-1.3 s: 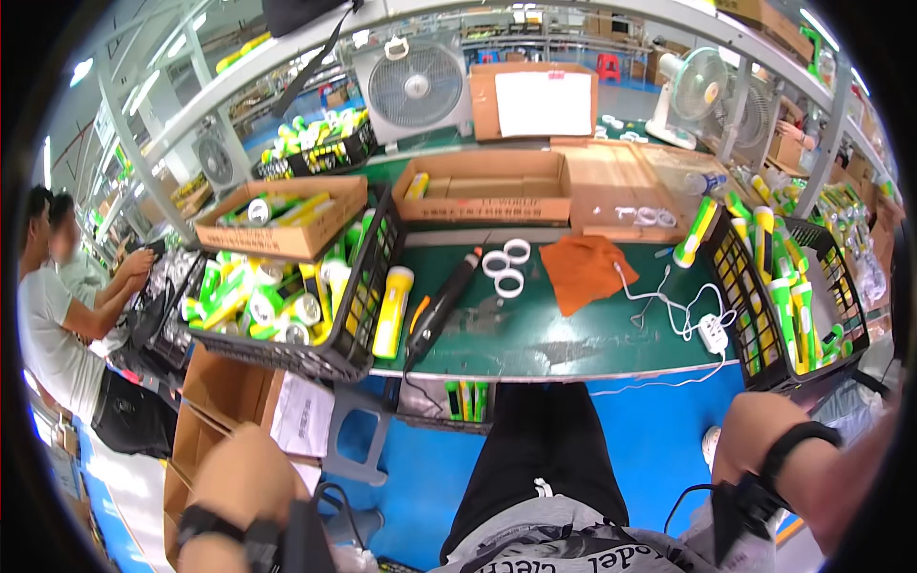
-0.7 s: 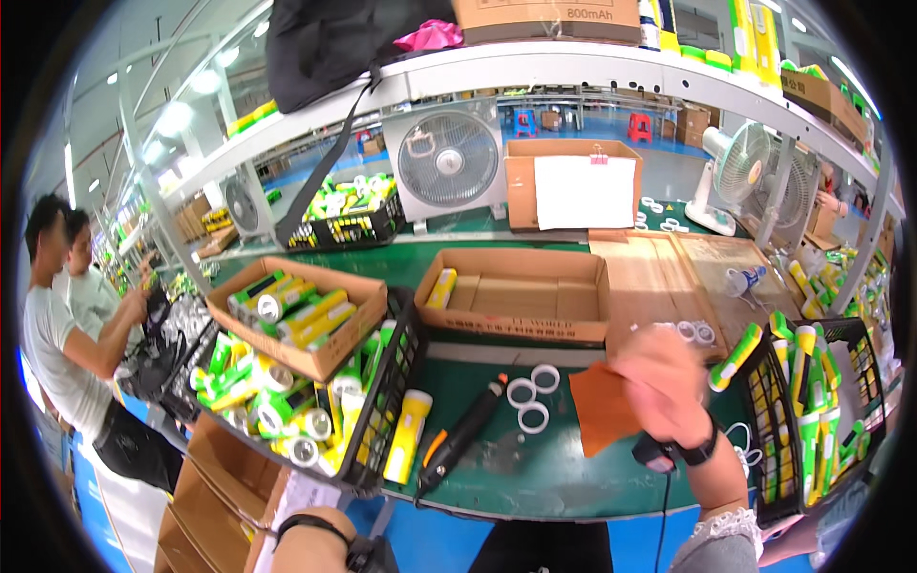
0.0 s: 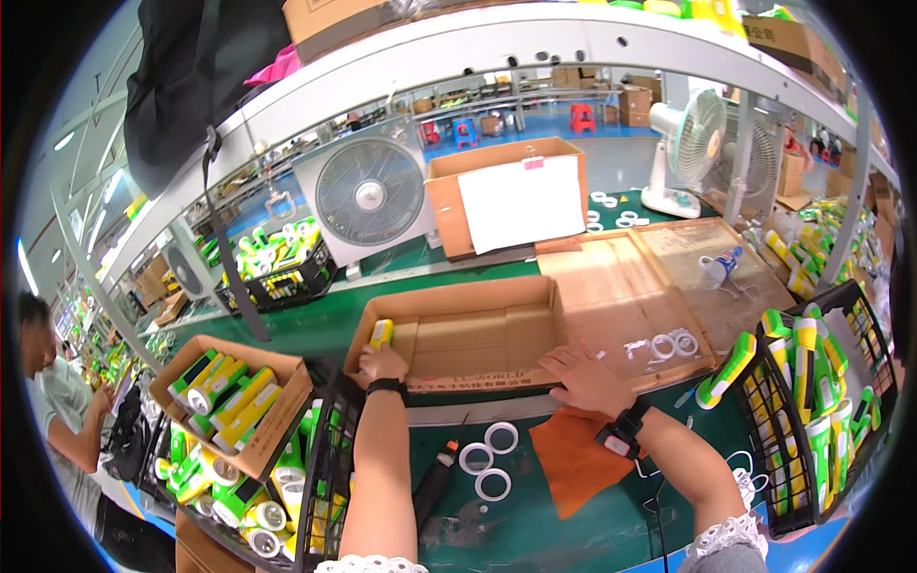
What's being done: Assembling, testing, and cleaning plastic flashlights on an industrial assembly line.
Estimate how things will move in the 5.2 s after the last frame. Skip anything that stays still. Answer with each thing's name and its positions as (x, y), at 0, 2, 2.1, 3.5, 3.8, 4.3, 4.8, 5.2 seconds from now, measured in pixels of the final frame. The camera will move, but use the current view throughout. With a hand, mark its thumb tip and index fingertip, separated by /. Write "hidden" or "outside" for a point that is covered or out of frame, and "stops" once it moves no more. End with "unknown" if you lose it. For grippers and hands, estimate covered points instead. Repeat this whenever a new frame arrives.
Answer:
shallow empty cardboard tray: (458, 338) (507, 309) (505, 317) (59, 205) (110, 212) (122, 205) stops
yellow and green flashlight: (380, 337) (773, 335) (788, 337) (536, 422) (546, 424) (561, 427) (537, 518) (591, 532)
left hand: (394, 359)/(379, 348) (387, 386)/(402, 393) (376, 405)/(389, 416) (48, 244)/(46, 285) (95, 221)/(88, 265) (127, 246)/(125, 248) outside (591, 514)/(596, 496)
right hand: (555, 385)/(549, 362) (718, 365)/(718, 330) (741, 367)/(740, 331) (469, 482)/(432, 428) (524, 473)/(522, 432) (557, 479)/(559, 440) (558, 509)/(540, 496) (586, 553)/(602, 503)

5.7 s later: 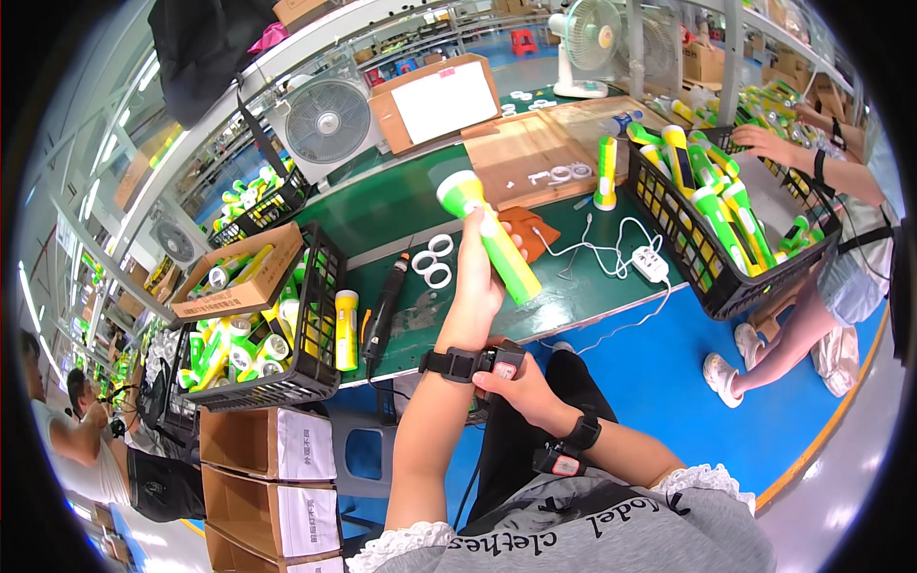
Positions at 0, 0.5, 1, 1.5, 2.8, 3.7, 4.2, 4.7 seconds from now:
yellow and green flashlight: (490, 236) (463, 224) (454, 229) (486, 240) (484, 243) (495, 235) (498, 232) (509, 254)
left hand: (477, 207)/(494, 217) (466, 241)/(440, 221) (440, 208)/(461, 209) (482, 228)/(491, 229) (472, 218)/(483, 222) (486, 217)/(489, 216) (478, 219)/(495, 213) (497, 229)/(516, 235)
right hand: (478, 378)/(478, 355) (418, 361)/(425, 365) (483, 249)/(483, 242) (493, 276)/(493, 237) (533, 286)/(531, 276) (506, 259)/(525, 249) (536, 221)/(533, 217) (530, 230)/(523, 226)

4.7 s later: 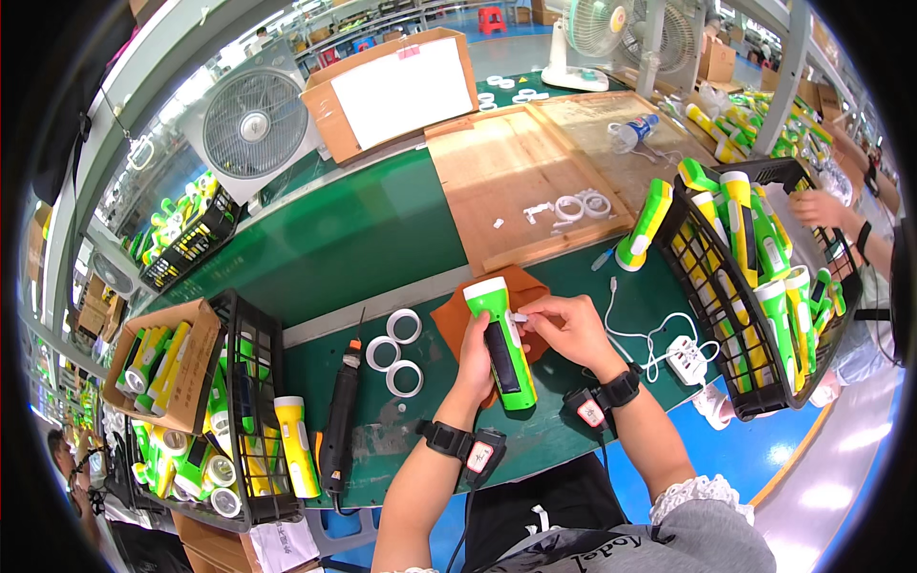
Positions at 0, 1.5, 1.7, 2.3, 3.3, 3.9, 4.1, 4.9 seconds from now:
yellow and green flashlight: (502, 344) (410, 373) (393, 431) (455, 439) (480, 434) stops
white charging cable: (610, 332) (636, 339) (604, 335) (604, 312) stops
small blue-handled screwdriver: (605, 258) (605, 258) (605, 258) hidden (527, 326) (528, 373) (524, 350) (525, 354)
left hand: (484, 309)/(510, 313) (371, 345)/(414, 332) (348, 402)/(403, 385) (434, 415)/(465, 406) (465, 414)/(473, 396) (465, 414)/(432, 384) stops
right hand: (534, 319)/(524, 311) (565, 288)/(563, 272) (569, 321)/(574, 317) (597, 270)/(594, 257) (547, 321)/(541, 316) (493, 381)/(488, 370) (491, 371)/(493, 370) (487, 374)/(498, 372)

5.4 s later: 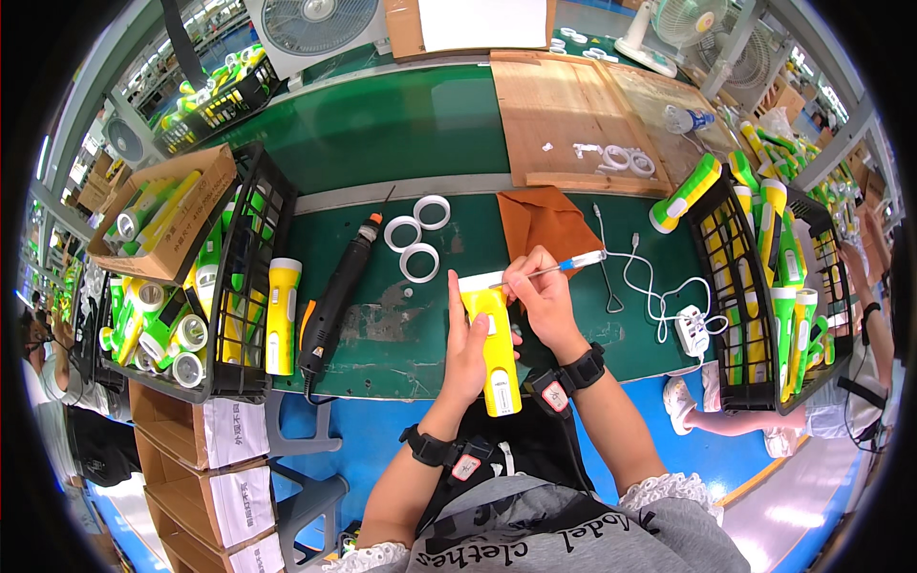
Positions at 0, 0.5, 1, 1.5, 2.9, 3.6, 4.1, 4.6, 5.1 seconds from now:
yellow and green flashlight: (491, 344) (494, 342) (494, 343) (495, 342) (487, 342) (487, 345) (482, 345) (472, 344) (468, 330)
small blue-handled screwdriver: (555, 268) (557, 266) (558, 266) (598, 250) (568, 275) stops
orange cloth: (545, 228) (545, 228) (545, 228) (545, 228) (512, 257) (508, 259) (507, 238) (519, 246) (519, 246)
left hand: (485, 314)/(452, 274) (486, 313)/(451, 274) (485, 313)/(453, 275) (489, 313)/(459, 272) (494, 317)/(457, 269) (496, 321)/(460, 270) (484, 321)/(458, 271) (470, 318)/(460, 278) (439, 305)/(449, 274)
right hand: (511, 277)/(521, 278) (512, 275)/(524, 278) (513, 274)/(525, 276) (574, 238)/(583, 242) (490, 281)/(488, 275) (489, 287)/(494, 280) (522, 239)/(514, 225) (500, 285)/(501, 284) (489, 347)/(473, 271)

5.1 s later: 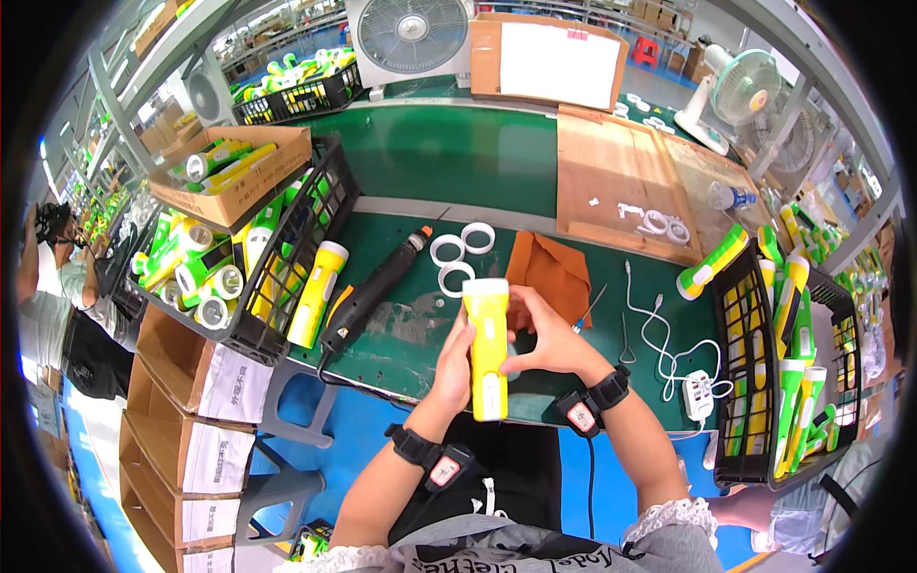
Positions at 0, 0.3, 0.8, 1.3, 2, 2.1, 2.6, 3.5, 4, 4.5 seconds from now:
yellow and green flashlight: (487, 348) (466, 333) (478, 309) (500, 311) (559, 249) (561, 263) (572, 268) (549, 243) (571, 242) (560, 229)
white charging cable: (649, 314) (649, 314) (649, 314) (649, 314) (656, 318) (663, 318) (647, 340) (655, 311) stops
left hand: (467, 318)/(482, 295) (439, 308)/(480, 296) (478, 322)/(463, 286) (489, 326)/(493, 297) (559, 252)/(566, 240) (559, 259)/(565, 245) (578, 275)/(575, 245) (529, 242)/(557, 246) (550, 244)/(569, 236) (569, 270)/(570, 239)
right hand: (503, 367)/(504, 295) (497, 405)/(481, 301) (499, 379)/(494, 295) (502, 364)/(505, 288) (621, 272)/(624, 269) (619, 272)/(620, 261) (610, 266)/(603, 257) (577, 283)/(585, 275) (559, 293)/(581, 263) (559, 287)/(584, 240)

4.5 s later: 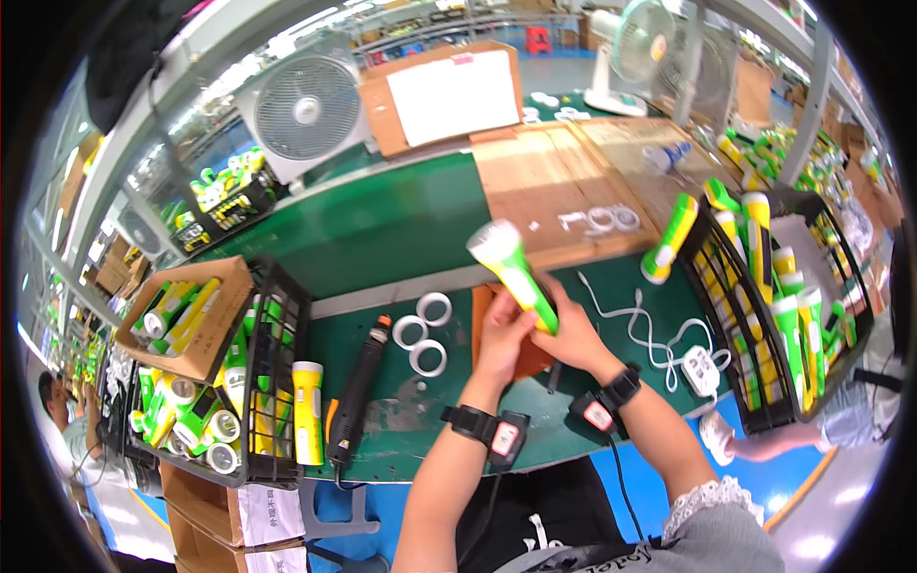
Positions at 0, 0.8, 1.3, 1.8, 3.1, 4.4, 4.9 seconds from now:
yellow and green flashlight: (516, 276) (820, 279) hidden hidden hidden hidden hidden
yellow and green flashlight: hidden hidden hidden (168, 307) (524, 357) stops
left hand: (537, 313)/(529, 282) (516, 285)/(523, 287) (183, 311)/(160, 290) (191, 302)/(171, 296) (520, 327)/(528, 321) (512, 330)/(512, 313) (522, 330)/(524, 320)
right hand: (534, 332)/(543, 277) (812, 327)/(836, 311) (819, 349)/(820, 334) (831, 372)/(838, 351) (529, 426)/(538, 383) (547, 445)/(550, 378) (574, 351)/(573, 334)

